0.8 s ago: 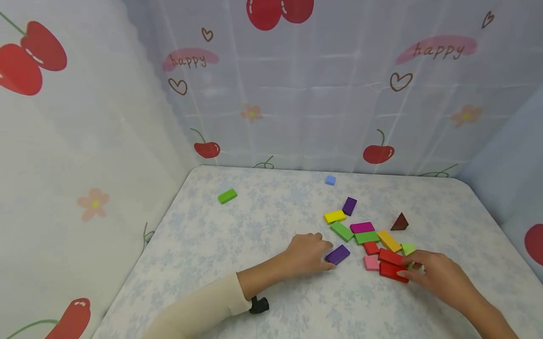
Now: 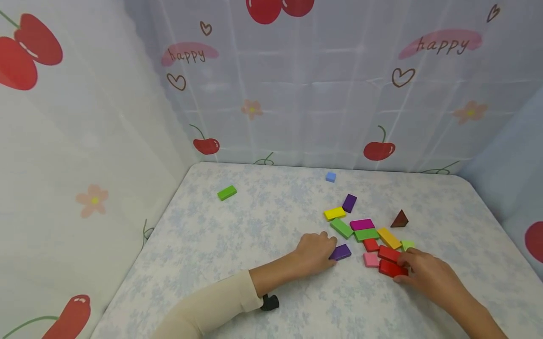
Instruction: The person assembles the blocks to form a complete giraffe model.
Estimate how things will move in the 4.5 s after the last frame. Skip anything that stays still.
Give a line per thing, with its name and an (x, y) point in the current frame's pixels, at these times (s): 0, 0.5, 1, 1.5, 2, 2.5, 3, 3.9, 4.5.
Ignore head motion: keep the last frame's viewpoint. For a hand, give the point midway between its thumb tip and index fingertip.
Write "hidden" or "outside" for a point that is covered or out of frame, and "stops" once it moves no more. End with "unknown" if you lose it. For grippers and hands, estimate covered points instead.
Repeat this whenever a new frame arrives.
purple rectangular block: (340, 252) (315, 251) (288, 236) (277, 230) stops
red rectangular block: (393, 269) (394, 273) (379, 268) (333, 254) (299, 250) (293, 248) (291, 248) (275, 239) (274, 238)
left hand: (336, 257) (312, 253) (284, 237) (274, 232) stops
right hand: (399, 276) (400, 279) (385, 276) (338, 259) (304, 253) (298, 251) (298, 254) (282, 248) (304, 224)

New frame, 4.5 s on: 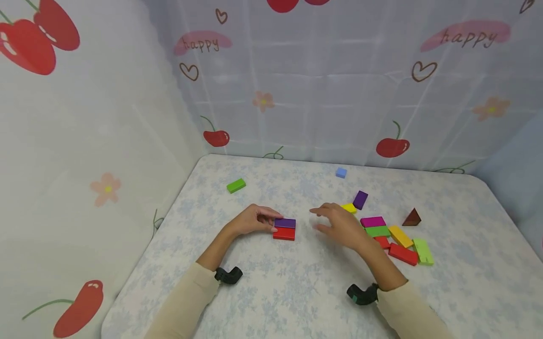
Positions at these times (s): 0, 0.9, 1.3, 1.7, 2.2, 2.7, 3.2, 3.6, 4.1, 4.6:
yellow rectangular block: (349, 208) (344, 209) (342, 210) (327, 214) (313, 226) (312, 227) (307, 226) stops
right hand: (314, 220) (351, 212) (348, 211) (332, 216) (319, 227) (322, 230) (316, 230) (318, 227) (350, 223) (349, 227)

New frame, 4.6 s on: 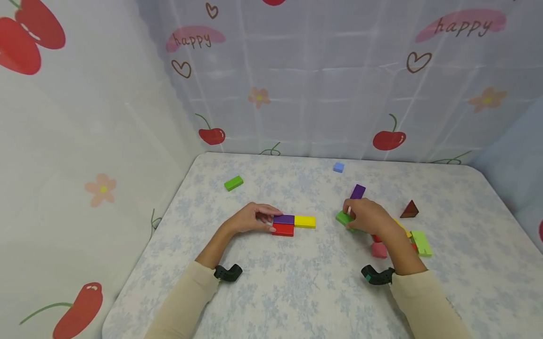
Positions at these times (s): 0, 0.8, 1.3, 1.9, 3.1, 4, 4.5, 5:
green rectangular block: (345, 219) (323, 230) (324, 234) (326, 234) (310, 234) (305, 233) stops
right hand: (347, 222) (326, 233) (327, 238) (337, 237) (322, 238) (318, 236) (330, 225) (371, 216)

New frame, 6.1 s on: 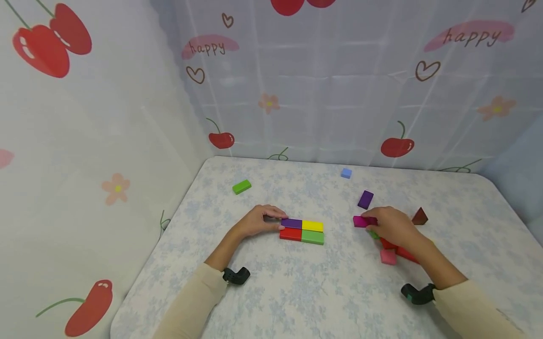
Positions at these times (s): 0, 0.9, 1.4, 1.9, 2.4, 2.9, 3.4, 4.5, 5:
magenta rectangular block: (365, 221) (336, 234) (315, 259) (309, 265) (299, 266) (288, 257) (285, 250) stops
right hand: (366, 225) (338, 237) (318, 263) (314, 272) (305, 276) (293, 265) (288, 260) (298, 251) (345, 231)

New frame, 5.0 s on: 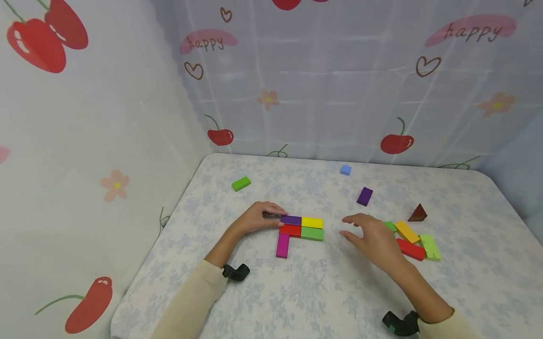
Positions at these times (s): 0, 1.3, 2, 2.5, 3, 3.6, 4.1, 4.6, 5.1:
green rectangular block: (390, 226) (371, 227) (360, 230) (345, 234) (327, 255) (322, 259) (319, 255) (318, 252) (317, 251)
right hand: (344, 228) (372, 235) (361, 233) (348, 240) (331, 260) (327, 266) (324, 264) (322, 259) (322, 257)

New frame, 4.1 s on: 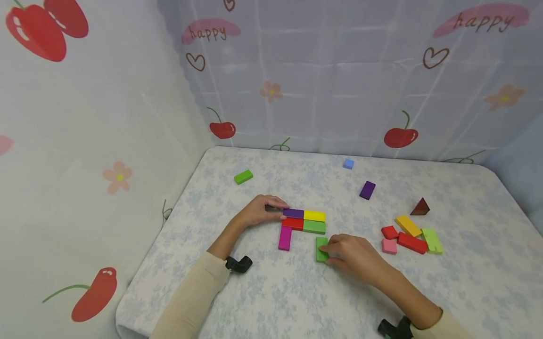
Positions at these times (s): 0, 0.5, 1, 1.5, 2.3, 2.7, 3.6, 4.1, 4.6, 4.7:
small pink square block: (389, 246) (389, 246) (389, 246) (389, 246) (389, 246) (393, 253) (382, 251) (356, 255) (321, 263) (315, 266)
right hand: (326, 258) (325, 253) (324, 251) (327, 249) (386, 251) (390, 257) (384, 254) (358, 259) (324, 267) (319, 269)

